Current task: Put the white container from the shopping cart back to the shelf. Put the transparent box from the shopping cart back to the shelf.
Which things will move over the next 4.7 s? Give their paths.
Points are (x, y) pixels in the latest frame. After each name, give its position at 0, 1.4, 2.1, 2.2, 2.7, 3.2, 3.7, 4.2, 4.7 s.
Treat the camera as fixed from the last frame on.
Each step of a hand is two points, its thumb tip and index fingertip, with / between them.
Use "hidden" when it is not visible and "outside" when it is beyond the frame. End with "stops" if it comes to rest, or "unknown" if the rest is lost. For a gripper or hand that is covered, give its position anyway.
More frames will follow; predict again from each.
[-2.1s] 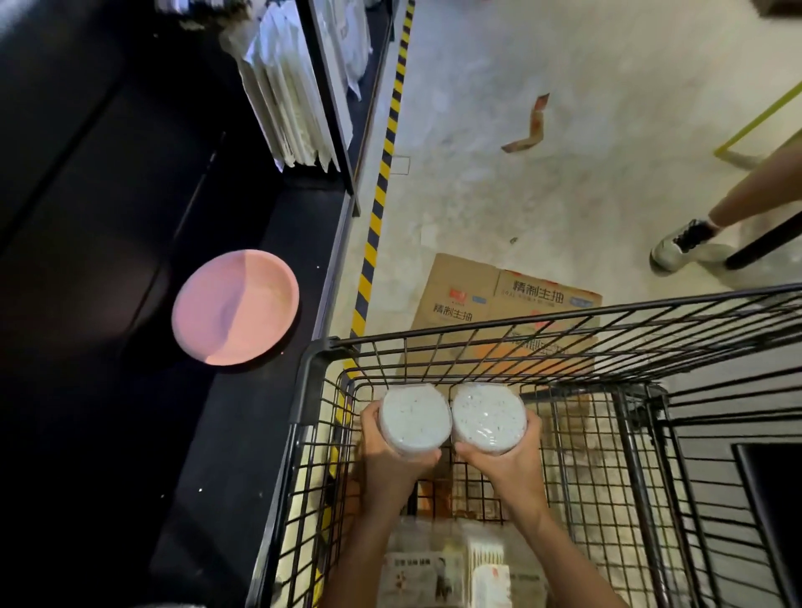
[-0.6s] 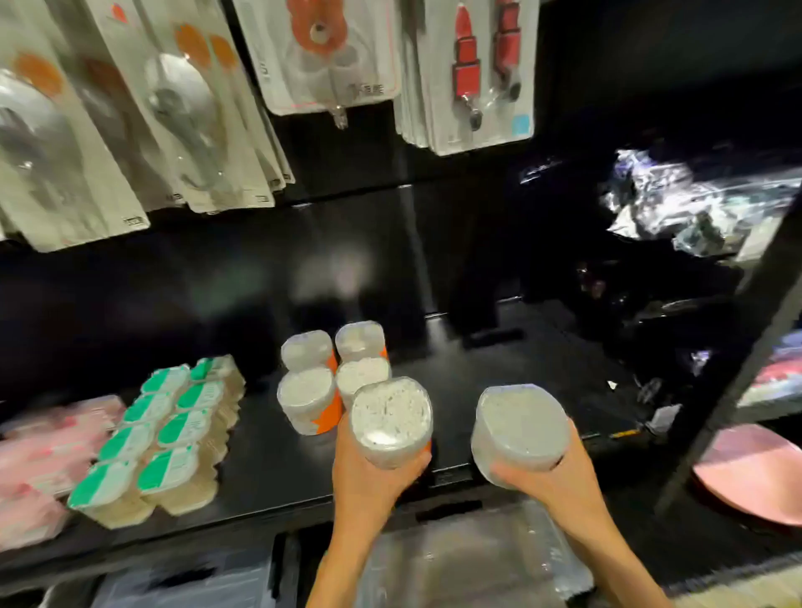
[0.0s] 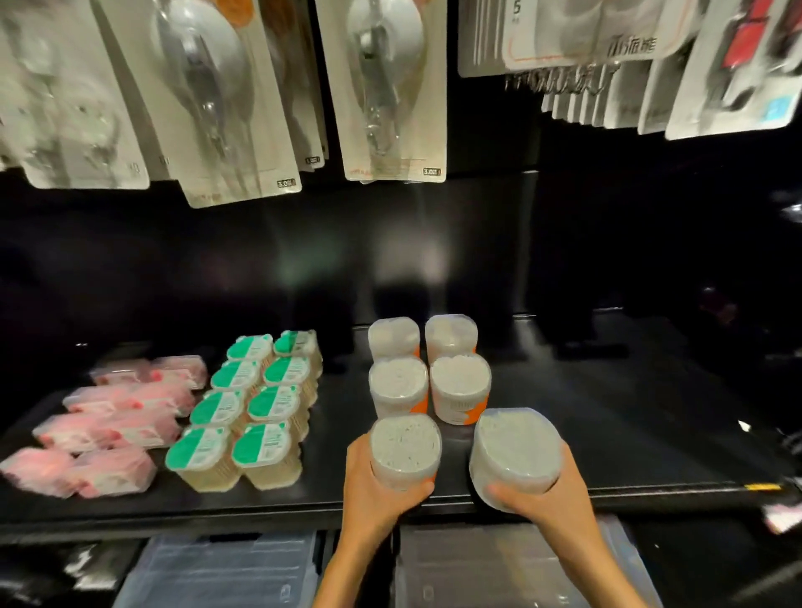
white round container with orange label: (515, 458) (477, 448) (473, 442) (473, 442) (471, 439) stops
left hand: (431, 483)/(409, 440) (372, 501)/(366, 478) (370, 496)/(363, 486) (370, 495)/(363, 486) (370, 495)/(363, 485) (413, 540)/(407, 535) outside outside outside
right hand: (487, 488)/(498, 431) (444, 476)/(465, 426) (446, 472)/(487, 413) (446, 472)/(487, 413) (445, 469)/(486, 412) (555, 515)/(582, 473) outside unknown

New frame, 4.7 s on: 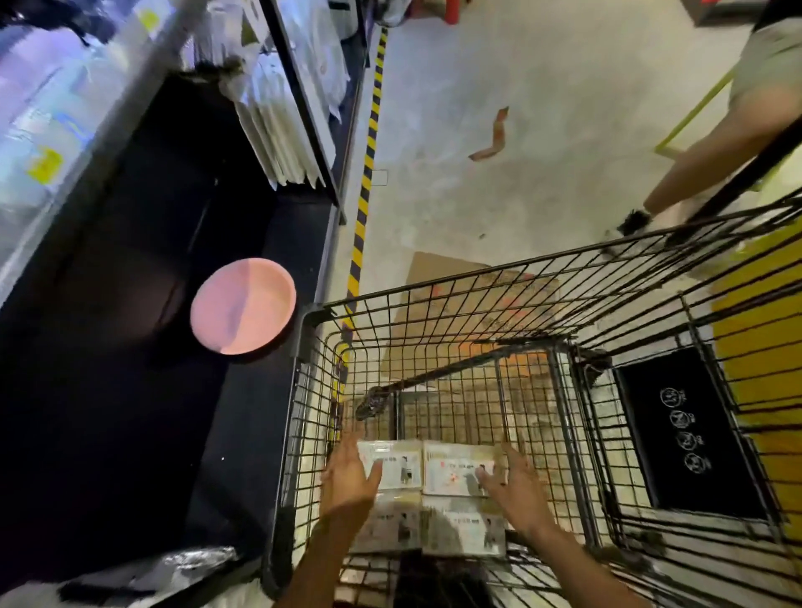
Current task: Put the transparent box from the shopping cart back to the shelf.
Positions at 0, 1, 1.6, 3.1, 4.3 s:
transparent box of cotton swabs: (387, 465) (394, 461) (343, 439) hidden outside
transparent box of cotton swabs: (464, 469) (475, 471) (456, 428) hidden hidden
left hand: (383, 456)/(353, 424) (406, 474)/(373, 459) (350, 459)/(309, 436) unknown
right hand: (475, 473)/(497, 446) (465, 474)/(498, 477) (462, 450)/(470, 419) unknown

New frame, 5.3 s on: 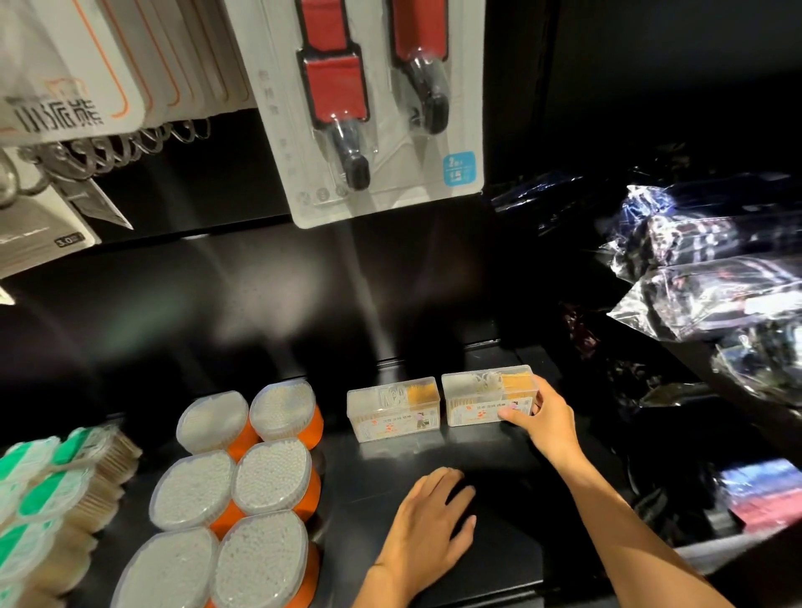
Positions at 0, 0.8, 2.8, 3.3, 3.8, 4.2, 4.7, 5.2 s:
left hand: (479, 527)/(476, 506) (472, 528)/(472, 503) outside outside outside outside outside outside
right hand: (503, 418)/(513, 383) (528, 445)/(548, 414) outside outside outside outside unknown

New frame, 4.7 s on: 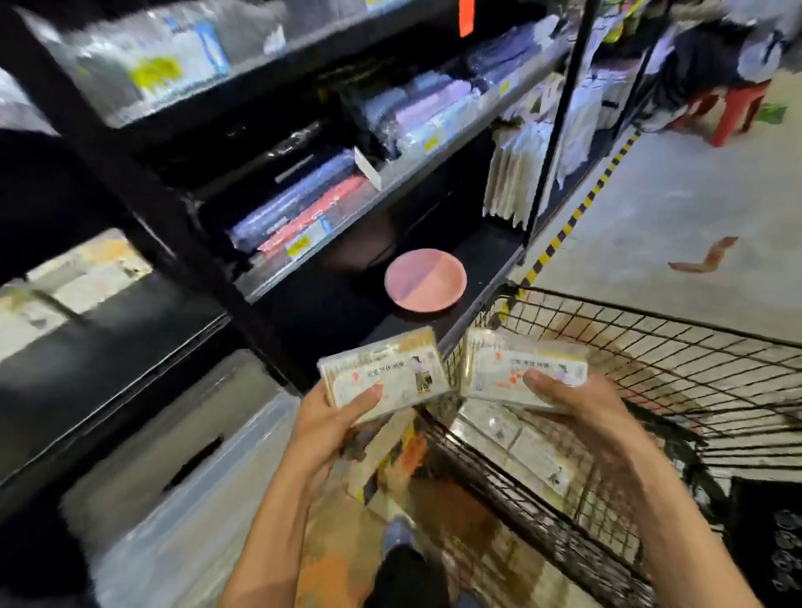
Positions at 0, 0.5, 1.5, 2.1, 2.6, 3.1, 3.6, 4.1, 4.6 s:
transparent box of cotton swabs: (383, 375) (13, 466) (2, 369) outside outside outside stops
transparent box of cotton swabs: (525, 370) (212, 381) (84, 309) (92, 300) (93, 290) (96, 292) (104, 294) (114, 292) (111, 288)
left hand: (382, 392)/(370, 371) (13, 495)/(2, 458) (14, 383)/outside (0, 377)/outside outside outside (57, 368)/(47, 354) (83, 385)/(96, 378) (85, 385)/(96, 372)
right hand: (529, 383)/(526, 364) (200, 393)/(232, 347) (77, 320)/(100, 284) (88, 308)/(107, 277) (86, 299)/(109, 269) (91, 301)/(113, 269) (106, 306)/(115, 270) (120, 309)/(137, 263) (122, 299)/(132, 263)

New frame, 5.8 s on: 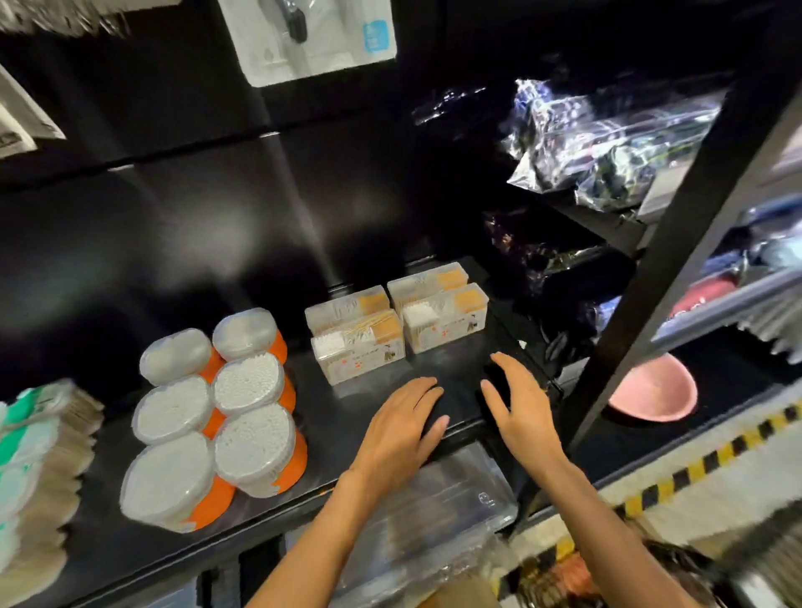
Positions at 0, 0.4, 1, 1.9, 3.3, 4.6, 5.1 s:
transparent box of cotton swabs: hidden hidden outside outside outside (423, 524) (370, 417)
transparent box of cotton swabs: hidden hidden outside outside outside (610, 528) (498, 430)
left hand: (447, 416)/(441, 385) (653, 557)/(650, 511) outside outside/(738, 578) outside (432, 559)/(401, 518) (381, 435)/(347, 406)
right hand: (483, 383)/(491, 355) (708, 604)/(716, 549) outside outside outside (624, 553)/(606, 499) (497, 443)/(503, 405)

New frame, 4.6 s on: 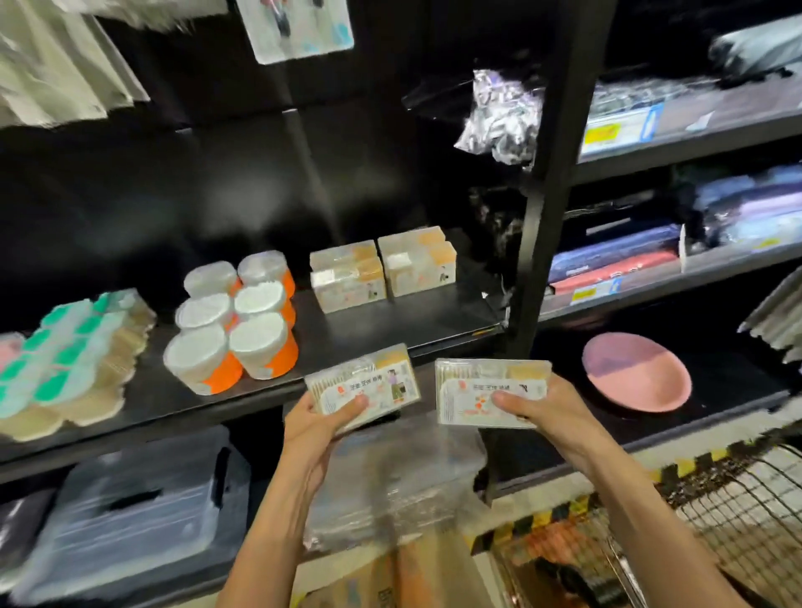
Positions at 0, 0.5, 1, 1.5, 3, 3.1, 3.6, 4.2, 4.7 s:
transparent box of cotton swabs: (363, 387) (343, 325) (355, 311) stops
transparent box of cotton swabs: (493, 394) (422, 327) (429, 301) (434, 295) (438, 291) (439, 289) (434, 283) (432, 282) (424, 279)
left hand: (364, 404)/(350, 384) (348, 335)/(327, 318) (355, 327)/(333, 306) (348, 324)/(321, 304) (397, 360)/(397, 344) (397, 360)/(397, 344) (396, 360)/(396, 342) (397, 361)/(396, 341) (430, 370)/(438, 352)
right hand: (492, 402)/(495, 376) (423, 336)/(434, 311) (427, 310)/(442, 292) (431, 302)/(449, 286) (440, 311)/(466, 275) (440, 308)/(468, 277) (445, 301)/(461, 275) (444, 302)/(465, 274) (478, 367)/(490, 352)

